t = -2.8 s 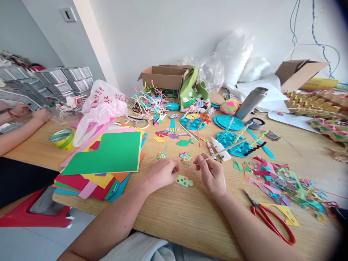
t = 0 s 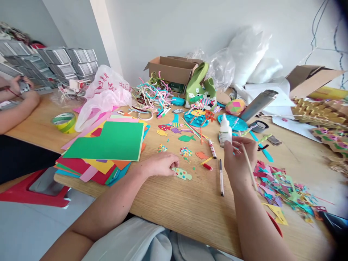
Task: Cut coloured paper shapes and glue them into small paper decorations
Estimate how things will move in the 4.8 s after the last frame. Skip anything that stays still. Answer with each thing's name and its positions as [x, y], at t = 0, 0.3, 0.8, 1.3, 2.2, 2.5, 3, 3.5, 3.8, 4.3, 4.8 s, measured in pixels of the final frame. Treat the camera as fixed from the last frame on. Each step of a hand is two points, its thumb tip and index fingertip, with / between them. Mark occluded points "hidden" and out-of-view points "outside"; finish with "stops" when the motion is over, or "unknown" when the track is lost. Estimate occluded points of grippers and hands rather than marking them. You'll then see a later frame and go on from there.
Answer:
thin wooden stick: [248, 161] [252, 163] [201, 149] [220, 146] [201, 175] [200, 174] [201, 174] [201, 174] [202, 174] [201, 178] [200, 179]
small white glue bottle: [225, 131] [193, 145] [191, 144] [211, 128] [195, 161] [194, 161] [196, 161] [195, 160] [198, 159] [194, 163] [193, 165]
left hand: [175, 175]/[175, 171] [175, 173]/[176, 168] [177, 162]/[177, 161] [173, 156]/[176, 158] [174, 169]/[178, 171] stops
right hand: [227, 142]/[234, 139] [225, 141]/[232, 141] [199, 145]/[193, 138] [205, 138]/[210, 131] [188, 169]/[191, 163] [187, 169]/[190, 163] [189, 167]/[192, 163] [188, 169]/[191, 163] [190, 166]/[193, 162] [188, 172]/[191, 168] [187, 174]/[189, 168]

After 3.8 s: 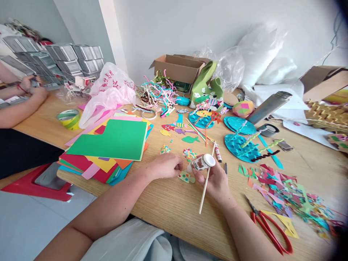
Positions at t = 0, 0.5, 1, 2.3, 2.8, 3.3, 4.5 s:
thin wooden stick: [207, 178] [206, 182] [205, 183] [204, 178] [209, 178] [256, 163] [248, 167]
small white glue bottle: [203, 162] [199, 166] [197, 168] [199, 164] [206, 163] [251, 147] [221, 140]
left hand: [176, 171]/[179, 174] [178, 170]/[180, 173] [178, 171]/[180, 173] [177, 172]/[179, 174] [177, 171]/[179, 174] [175, 170]/[180, 173] [176, 163]/[179, 165]
right hand: [194, 169]/[198, 165] [192, 175]/[195, 171] [191, 177]/[193, 171] [192, 171]/[195, 166] [195, 169]/[199, 163] [238, 148]/[239, 145] [219, 148]/[205, 144]

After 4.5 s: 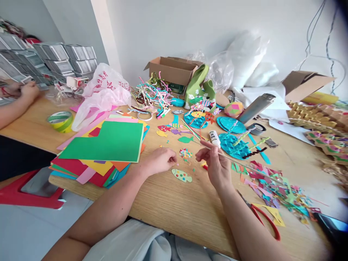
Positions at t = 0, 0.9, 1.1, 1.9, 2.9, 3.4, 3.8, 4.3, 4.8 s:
thin wooden stick: [239, 163] [225, 158] [230, 157] [213, 153] [224, 148] [223, 150] [221, 150] [220, 150] [218, 151]
left hand: [173, 163]/[175, 164] [172, 151]/[170, 155] [172, 147]/[169, 152] [167, 155]/[171, 157] [173, 160]/[182, 161] [178, 161]/[184, 160] stops
right hand: [213, 147]/[200, 143] [202, 150]/[198, 152] [203, 151]/[201, 154] [186, 159]/[186, 162] [200, 150]/[197, 156] [201, 150]/[198, 157] [199, 150]/[197, 156] [199, 151]/[197, 157] [196, 152]/[194, 157]

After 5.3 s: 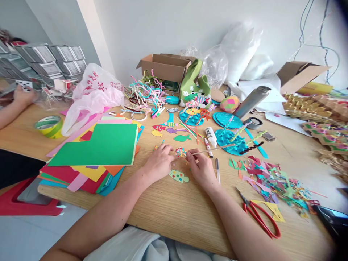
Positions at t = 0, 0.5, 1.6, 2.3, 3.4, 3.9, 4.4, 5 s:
thin wooden stick: [208, 151] [206, 151] [211, 152] [202, 155] [202, 155] [201, 155] [201, 155] [212, 153]
left hand: [173, 161]/[178, 159] [172, 161]/[177, 159] [172, 160]/[173, 160] [173, 162]/[175, 164] [169, 166]/[175, 171] [169, 167]/[177, 173] [171, 168]/[179, 175] [170, 167]/[180, 174]
right hand: [188, 153]/[186, 159] [186, 154]/[185, 160] [189, 157]/[188, 164] [184, 162]/[185, 172] [184, 163]/[185, 172] [184, 163]/[185, 172] [184, 163]/[185, 172] [191, 157]/[190, 165]

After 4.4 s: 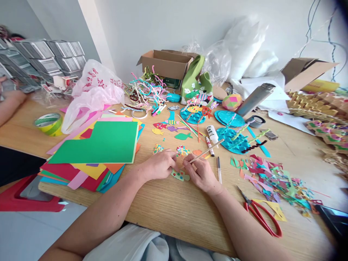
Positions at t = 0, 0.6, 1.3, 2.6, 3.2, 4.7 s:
thin wooden stick: [203, 154] [214, 151] [216, 151] [228, 166] [231, 173] [220, 158]
left hand: [171, 167]/[180, 174] [171, 165]/[181, 172] [170, 164]/[180, 171] [163, 149]/[172, 151] [161, 146]/[170, 141] [164, 139]/[166, 133]
right hand: [185, 161]/[186, 171] [192, 156]/[191, 163] [194, 154]/[192, 161] [200, 151]/[196, 149] [204, 153]/[201, 149] [196, 150]/[193, 150]

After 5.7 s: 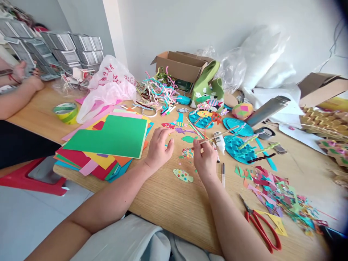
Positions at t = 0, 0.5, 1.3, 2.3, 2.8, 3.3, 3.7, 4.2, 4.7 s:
thin wooden stick: [215, 138] [211, 138] [216, 141] [211, 161] [207, 161] [206, 161] [206, 160] [205, 160] [205, 157]
left hand: [172, 139]/[176, 132] [172, 139]/[176, 132] [171, 140]/[176, 133] [179, 167]/[188, 168] [176, 168]/[187, 170] [175, 168]/[186, 170] [175, 168]/[181, 171] [175, 168]/[183, 172] [174, 168]/[181, 176]
right hand: [195, 141]/[195, 149] [193, 142]/[194, 150] [198, 142]/[198, 149] [193, 166]/[193, 175] [190, 166]/[190, 175] stops

